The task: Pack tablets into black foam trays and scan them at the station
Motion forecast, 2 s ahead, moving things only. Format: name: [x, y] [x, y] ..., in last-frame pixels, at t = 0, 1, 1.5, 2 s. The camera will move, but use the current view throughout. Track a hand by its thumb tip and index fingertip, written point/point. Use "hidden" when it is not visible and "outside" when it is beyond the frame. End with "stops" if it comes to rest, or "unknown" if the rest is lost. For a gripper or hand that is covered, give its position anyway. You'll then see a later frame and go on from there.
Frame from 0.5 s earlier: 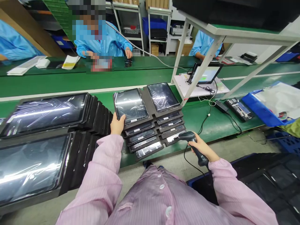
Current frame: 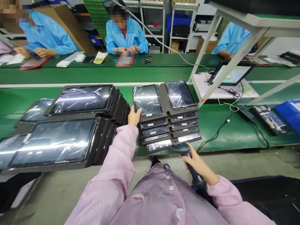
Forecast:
stack of black foam trays with tablets: [165, 114] [154, 104] [148, 99] [167, 114]

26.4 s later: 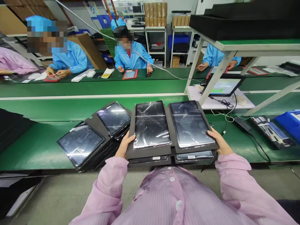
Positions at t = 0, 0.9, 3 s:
stack of black foam trays with tablets: [171, 131] [171, 125] [162, 129]
left hand: [137, 134]/[137, 127] [135, 125]/[137, 122] [135, 119]/[136, 121]
right hand: [206, 129]/[201, 123] [208, 120]/[202, 121] [207, 129]/[213, 127]

